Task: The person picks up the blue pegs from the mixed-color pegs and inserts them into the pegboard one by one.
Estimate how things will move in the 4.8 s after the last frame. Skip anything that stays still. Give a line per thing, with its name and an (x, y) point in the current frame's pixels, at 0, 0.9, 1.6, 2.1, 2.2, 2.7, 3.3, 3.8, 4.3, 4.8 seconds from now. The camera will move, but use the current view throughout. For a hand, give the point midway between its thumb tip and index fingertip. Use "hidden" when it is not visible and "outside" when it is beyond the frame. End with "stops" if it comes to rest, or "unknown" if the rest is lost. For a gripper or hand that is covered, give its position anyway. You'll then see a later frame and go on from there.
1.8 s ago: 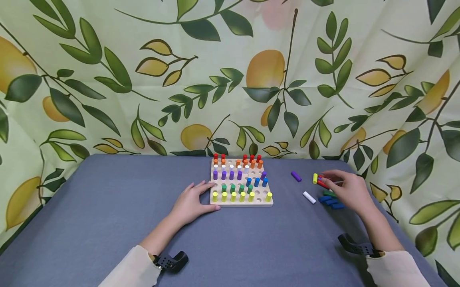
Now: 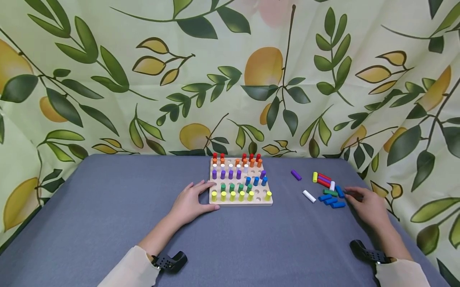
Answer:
blue peg: (339, 191) (340, 191) (344, 191) (347, 187) (345, 186) (332, 173) (304, 161) (278, 155) (256, 152) (248, 160)
right hand: (351, 195) (347, 191) (348, 193) (349, 189) (348, 187) (334, 173) (306, 158) (280, 152) (258, 149) (249, 158)

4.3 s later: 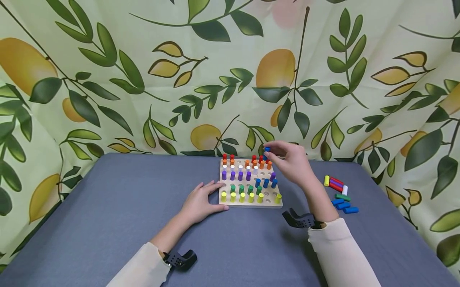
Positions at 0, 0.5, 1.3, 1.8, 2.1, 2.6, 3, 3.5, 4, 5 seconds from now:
blue peg: (266, 154) (258, 161) (252, 175) (250, 180) stops
right hand: (268, 151) (260, 159) (254, 174) (250, 181) (250, 182) (250, 184) (251, 185) (251, 183) (280, 181) (350, 206)

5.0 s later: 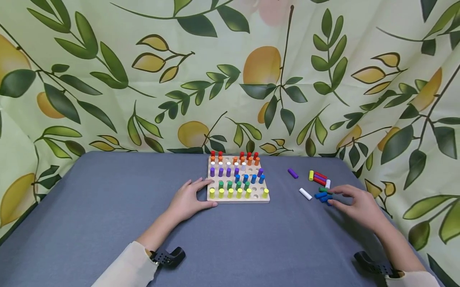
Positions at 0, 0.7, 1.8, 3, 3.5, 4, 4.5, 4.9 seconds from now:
blue peg: hidden (332, 204) (324, 199) (279, 165) (255, 160) (238, 158) (234, 164) (232, 170)
right hand: (333, 199) (333, 206) (327, 201) (278, 160) (256, 156) (238, 155) (236, 161) (233, 167)

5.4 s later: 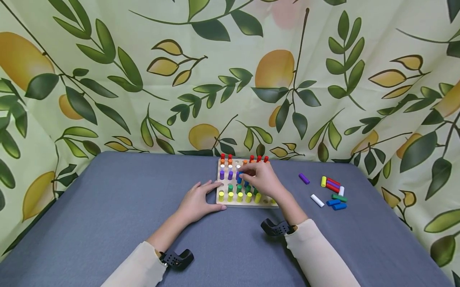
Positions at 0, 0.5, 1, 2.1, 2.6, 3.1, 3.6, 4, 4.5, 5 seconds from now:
right hand: (240, 175) (238, 179) (238, 182) (287, 183) (318, 190) (338, 202) (342, 207) (341, 209) (336, 211) (335, 209)

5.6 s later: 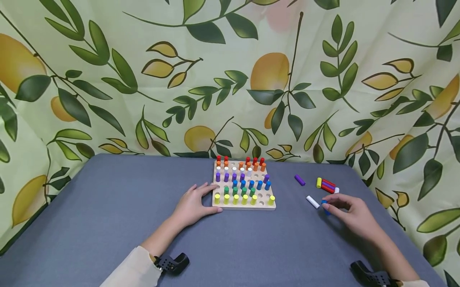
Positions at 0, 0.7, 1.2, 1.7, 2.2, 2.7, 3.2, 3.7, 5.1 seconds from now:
blue peg: (326, 207) (302, 186) (272, 169) (238, 159) (228, 166) (227, 171) (226, 180) stops
right hand: (328, 205) (305, 184) (275, 164) (241, 157) (230, 164) (230, 167) (227, 178) (226, 181) (235, 175)

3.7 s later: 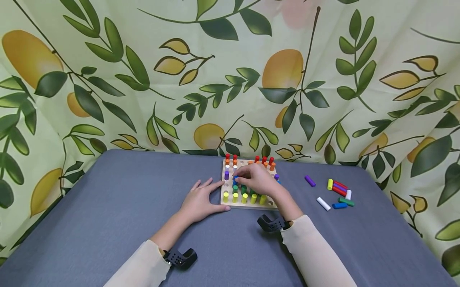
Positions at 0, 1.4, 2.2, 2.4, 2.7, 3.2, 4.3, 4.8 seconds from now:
right hand: (235, 180) (244, 174) (309, 174) (322, 182) (340, 192) (345, 200) (341, 208) (342, 201)

